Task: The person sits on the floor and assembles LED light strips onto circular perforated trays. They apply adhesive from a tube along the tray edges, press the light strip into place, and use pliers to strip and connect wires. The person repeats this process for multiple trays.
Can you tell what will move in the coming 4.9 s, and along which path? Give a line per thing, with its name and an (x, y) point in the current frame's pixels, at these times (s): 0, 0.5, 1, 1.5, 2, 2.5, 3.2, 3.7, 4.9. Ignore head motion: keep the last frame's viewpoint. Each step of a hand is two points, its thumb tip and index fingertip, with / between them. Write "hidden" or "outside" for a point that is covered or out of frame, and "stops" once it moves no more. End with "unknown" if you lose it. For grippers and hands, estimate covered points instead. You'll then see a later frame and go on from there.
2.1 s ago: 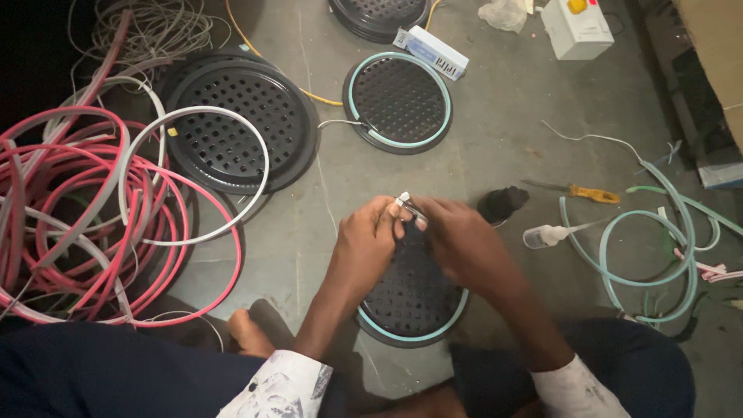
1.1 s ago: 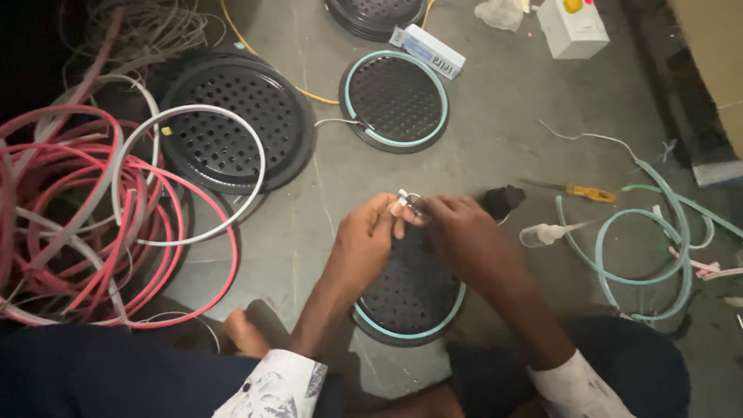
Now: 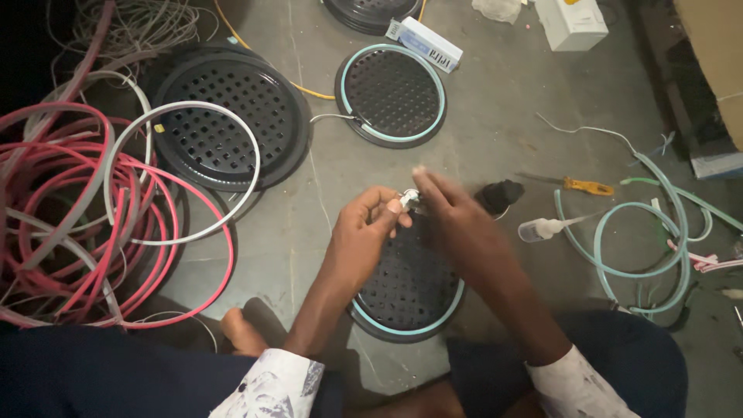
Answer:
blue-handled cutting pliers: (421, 208) (419, 213) (416, 209) (418, 212) (418, 214) (420, 212) (483, 274) (476, 264) (505, 275)
light blue LED strip: (405, 332) (405, 333) (404, 330) (405, 333) (405, 333) (408, 330) (418, 356) (486, 275) (413, 342)
left hand: (398, 202)/(407, 208) (395, 206)/(408, 216) (393, 206)/(405, 219) (399, 204)/(403, 214) (398, 205)/(399, 210) (395, 202)/(397, 208) (381, 192)/(379, 182) (365, 195)/(364, 186) (363, 181)/(361, 168)
right hand: (431, 225)/(419, 180) (437, 229)/(411, 177) (430, 222)/(426, 202) (427, 233)/(421, 187) (423, 231)/(415, 197) (429, 236)/(420, 195) (480, 283)/(488, 281) (465, 271)/(484, 248) (442, 230)/(427, 233)

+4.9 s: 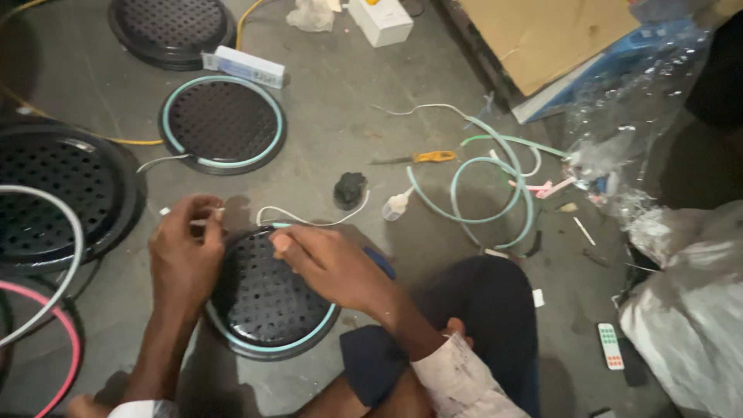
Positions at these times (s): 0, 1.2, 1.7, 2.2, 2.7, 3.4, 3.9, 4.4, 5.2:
large metal scissors: (167, 127) (167, 127) (167, 127) (167, 127) (167, 127) (167, 127) (167, 127) (167, 127) (176, 107)
light blue LED strip: (269, 349) (311, 353) stops
left hand: (219, 215)/(216, 204) (254, 252)/(261, 235) (235, 267)/(253, 242) (241, 262)/(257, 240) (245, 259)/(258, 241) (232, 211)/(230, 206) (124, 104)/(120, 116) (234, 193)/(200, 150) (197, 139)/(177, 121)
right hand: (278, 241)/(281, 247) (306, 264)/(317, 274) (306, 278)/(318, 279) (297, 293)/(308, 288) (296, 292)/(309, 288) (299, 292)/(312, 289) (299, 291)/(307, 284) stops

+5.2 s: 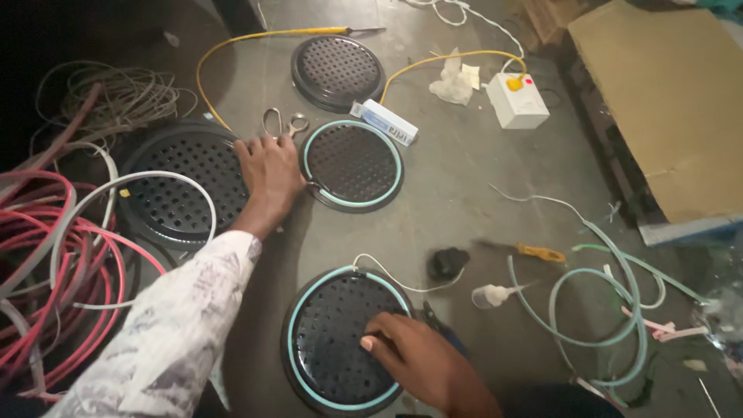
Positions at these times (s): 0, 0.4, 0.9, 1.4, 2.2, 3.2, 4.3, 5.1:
large metal scissors: (284, 134) (286, 121) (275, 226) (322, 353) (413, 276) (369, 304) (407, 289) (409, 285)
left hand: (294, 164)/(281, 145) (294, 149)/(284, 139) (268, 232)/(274, 221) (328, 359)/(335, 361) (341, 280)/(344, 273) (344, 283)/(345, 277) (341, 273)/(342, 266) (326, 287)/(338, 271)
right hand: (366, 345)/(373, 338) (371, 337)/(379, 333) (401, 313)/(400, 297) (374, 377)/(365, 341) (391, 311)/(408, 326) (381, 328)/(389, 364) (406, 301)/(406, 336) (396, 308)/(403, 322)

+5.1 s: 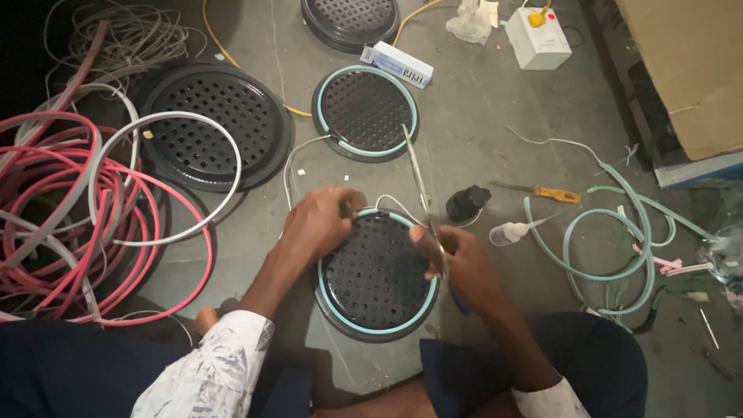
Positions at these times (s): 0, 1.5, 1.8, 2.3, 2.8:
large metal scissors: (428, 215) (569, 207) stops
light blue LED strip: (377, 332) (374, 327) (374, 331) (347, 323) (377, 332)
left hand: (345, 219)/(357, 204) (342, 217)/(357, 199) (334, 221)/(356, 200) (337, 219)/(343, 214) (333, 220)/(344, 212)
right hand: (416, 235)/(421, 252) (589, 213)/(595, 217) (610, 192)/(604, 199) (352, 326)/(334, 292) (383, 277)/(393, 246)

